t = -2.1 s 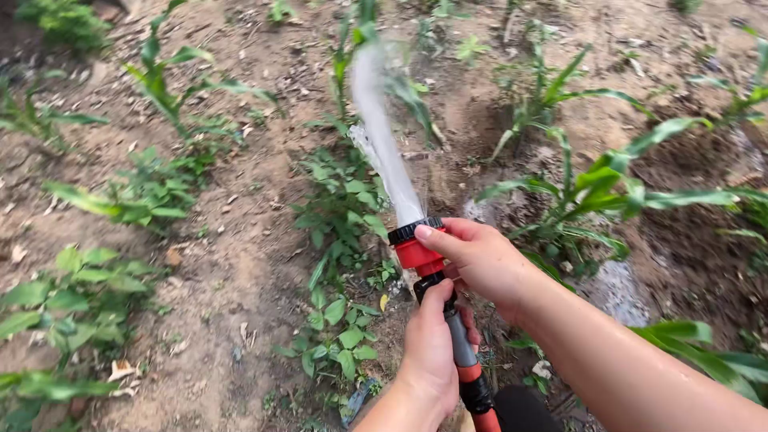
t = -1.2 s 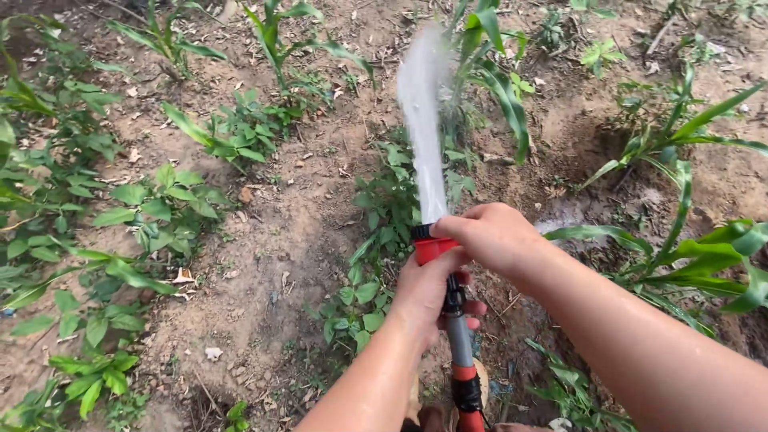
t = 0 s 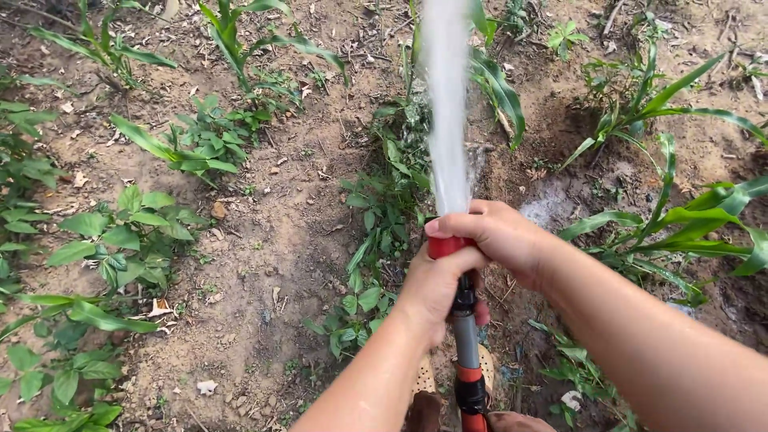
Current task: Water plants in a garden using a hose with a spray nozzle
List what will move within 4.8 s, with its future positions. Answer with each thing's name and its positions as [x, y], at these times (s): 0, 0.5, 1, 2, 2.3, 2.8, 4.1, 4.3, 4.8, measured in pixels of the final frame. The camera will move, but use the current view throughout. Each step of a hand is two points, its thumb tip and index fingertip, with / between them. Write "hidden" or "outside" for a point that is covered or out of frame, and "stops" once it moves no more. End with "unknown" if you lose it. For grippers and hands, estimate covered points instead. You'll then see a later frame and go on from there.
red hose with spray nozzle: [466, 332] [478, 323] [479, 319] [481, 314] [481, 315] [473, 304] [490, 304] [489, 303] [495, 305]
black-rimmed perforated nozzle cap: [449, 226] [460, 216] [462, 213] [460, 205] [470, 205] [460, 195] [495, 140] [498, 139] [508, 124]
left hand: [494, 256]/[477, 250] [498, 249]/[488, 245] [500, 248]/[485, 242] [505, 240]/[490, 233] [509, 241]/[496, 235] [502, 227]/[484, 217] [503, 192]/[485, 194] [501, 190]/[481, 194] [509, 192]/[487, 192]
right hand: [432, 232]/[440, 231] [431, 222]/[445, 226] [440, 224]/[445, 223] [442, 210]/[449, 219] [469, 203]/[434, 209] [474, 201]/[449, 163] [505, 117]/[494, 129] [501, 140]/[525, 124] [507, 119]/[514, 116]

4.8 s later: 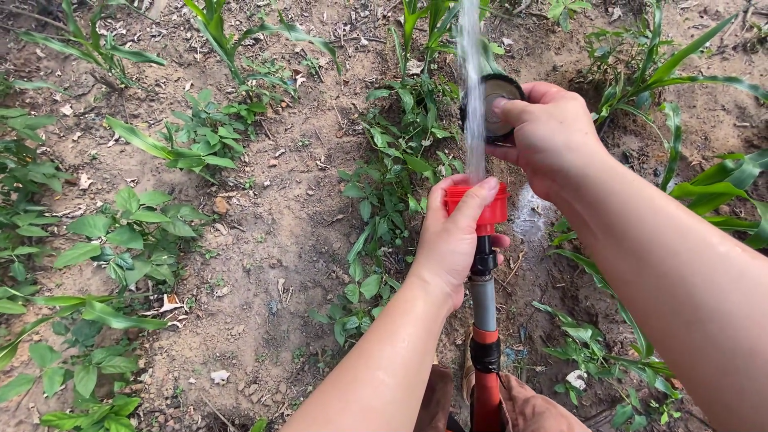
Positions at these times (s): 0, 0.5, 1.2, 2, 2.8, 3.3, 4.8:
red hose with spray nozzle: [484, 298] [474, 296] [476, 291] [472, 283] [471, 300] [489, 332] [520, 356]
black-rimmed perforated nozzle cap: [496, 108] [513, 111] [502, 202] [508, 191] [510, 173] [511, 133] [541, 141]
left hand: [493, 182]/[474, 182] [494, 188]/[459, 179] [461, 270]/[458, 267] [425, 238]/[430, 245] [449, 166]/[450, 143] [489, 153]/[501, 162] [557, 181]/[554, 168]
right hand: [494, 103]/[501, 100] [522, 115]/[522, 102] [499, 202]/[486, 200] [511, 187]/[498, 195] [515, 173]/[515, 158] [525, 121]/[515, 114] [600, 137]/[548, 156]

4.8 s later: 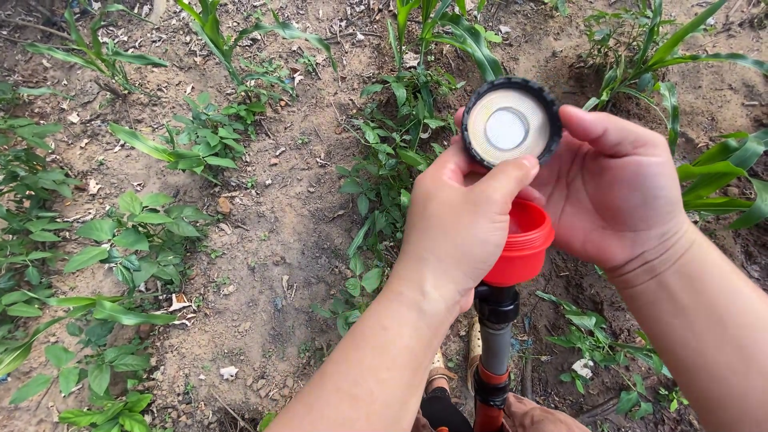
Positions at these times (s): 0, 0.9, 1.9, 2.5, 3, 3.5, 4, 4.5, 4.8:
red hose with spray nozzle: [496, 341] [485, 335] [480, 330] [490, 332] [494, 335] [508, 335] [506, 345] [514, 346] [508, 338]
black-rimmed perforated nozzle cap: [510, 124] [507, 130] [496, 133] [507, 135] [511, 155] [538, 127] [530, 179] [536, 208] [530, 209]
left hand: [527, 163]/[527, 150] [519, 176]/[515, 169] [503, 164]/[489, 156] [505, 152]/[512, 146] [490, 150]/[502, 164] [522, 138]/[518, 163] [562, 245]/[543, 212] [592, 267]/[575, 228] [576, 261]/[547, 228]
right hand: [569, 116]/[517, 138] [500, 146]/[510, 115] [512, 158]/[503, 121] [528, 133]/[538, 146] [515, 134]/[536, 150] [548, 104]/[577, 126] [532, 202]/[525, 193] [561, 242]/[484, 192] [514, 233]/[518, 217]

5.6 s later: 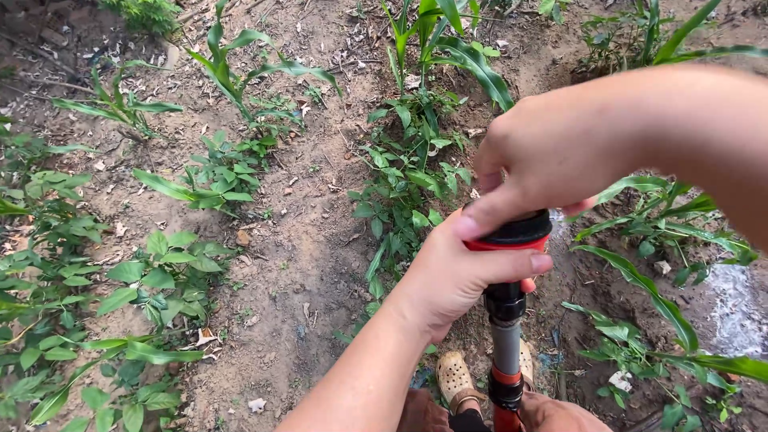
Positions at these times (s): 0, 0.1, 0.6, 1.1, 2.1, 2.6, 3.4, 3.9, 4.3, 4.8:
red hose with spray nozzle: [506, 342] [506, 341] [495, 352] [497, 354] [487, 306] [481, 285] [481, 286] [470, 283] [460, 288] [463, 284]
black-rimmed perforated nozzle cap: [509, 224] [508, 220] [496, 230] [478, 224] [466, 197] [451, 187] [451, 198] [444, 193] [427, 198] [430, 197]
left hand: [547, 266]/[529, 236] [551, 264]/[536, 238] [528, 288]/[536, 250] [543, 273]/[520, 269] [451, 248]/[467, 229] [451, 244]/[447, 239] [449, 235]/[457, 260] [439, 236]/[451, 254] [456, 233]/[453, 223] [468, 217]/[461, 216]
right hand: [456, 237]/[533, 222] [432, 214]/[552, 199] [453, 252]/[448, 229] [446, 263]/[452, 234] [461, 188]/[455, 165] [462, 168]/[459, 198] [451, 179]/[452, 211] [437, 201]/[447, 205] [429, 194]/[422, 211] [421, 201]/[424, 211]

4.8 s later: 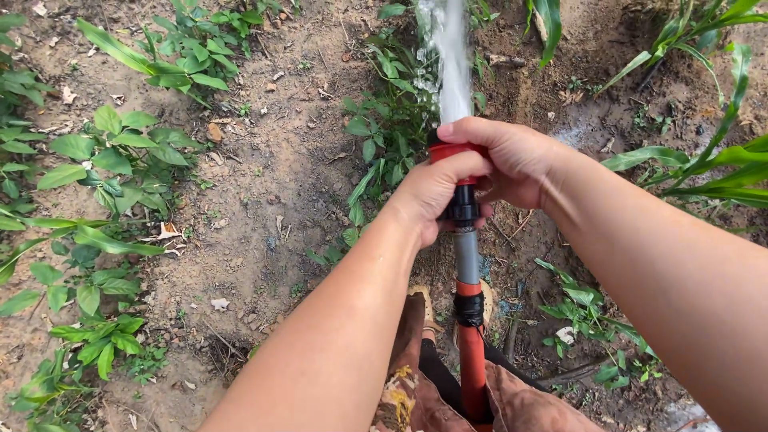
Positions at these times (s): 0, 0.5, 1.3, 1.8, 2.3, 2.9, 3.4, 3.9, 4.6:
red hose with spray nozzle: [467, 250] [471, 250] [456, 237] [489, 208] [480, 193] [437, 199] [400, 260] [365, 294] [397, 267]
black-rimmed perforated nozzle cap: [452, 137] [466, 138] [448, 139] [481, 124] [467, 123] [430, 145] [388, 214] [356, 244] [399, 178]
left hand: [494, 173]/[481, 168] [510, 175]/[494, 172] [455, 189]/[460, 210] [471, 195]/[492, 218] [506, 339]/[507, 334] [447, 322]/[445, 345] [416, 416]/outside outside outside
right hand: [442, 141]/[439, 153] [450, 139]/[451, 150] [485, 208]/[460, 239] [493, 246]/[477, 262] [486, 218]/[473, 247] [437, 216]/[426, 241] [401, 259]/[394, 276] [366, 297]/[356, 320] [379, 296]/[374, 317]

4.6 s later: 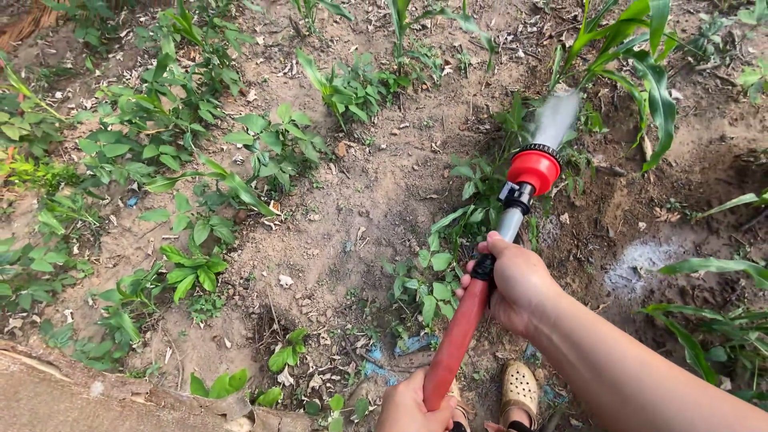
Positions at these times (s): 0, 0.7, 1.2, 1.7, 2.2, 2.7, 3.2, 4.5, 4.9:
red hose with spray nozzle: [509, 224] [506, 224] [496, 222] [489, 227] [495, 232] [502, 233] [505, 238] [458, 276] [434, 300]
black-rimmed perforated nozzle cap: [538, 155] [547, 138] [538, 139] [523, 154] [527, 161] [536, 157] [535, 159] [475, 233] [447, 264]
left hand: [452, 403]/[451, 381] [456, 401]/[451, 390] [448, 397]/[443, 386] [448, 402]/[443, 390] [449, 412]/[445, 399] [457, 413]/[453, 401] [469, 423]/[466, 409] outside outside
right hand: [492, 236]/[483, 249] [485, 250]/[482, 246] [478, 247]/[475, 244] [474, 249]/[472, 251] [479, 256]/[475, 257] [487, 260]/[483, 259] [492, 265]/[490, 264] [445, 287]/[442, 293] [423, 310]/[416, 320]

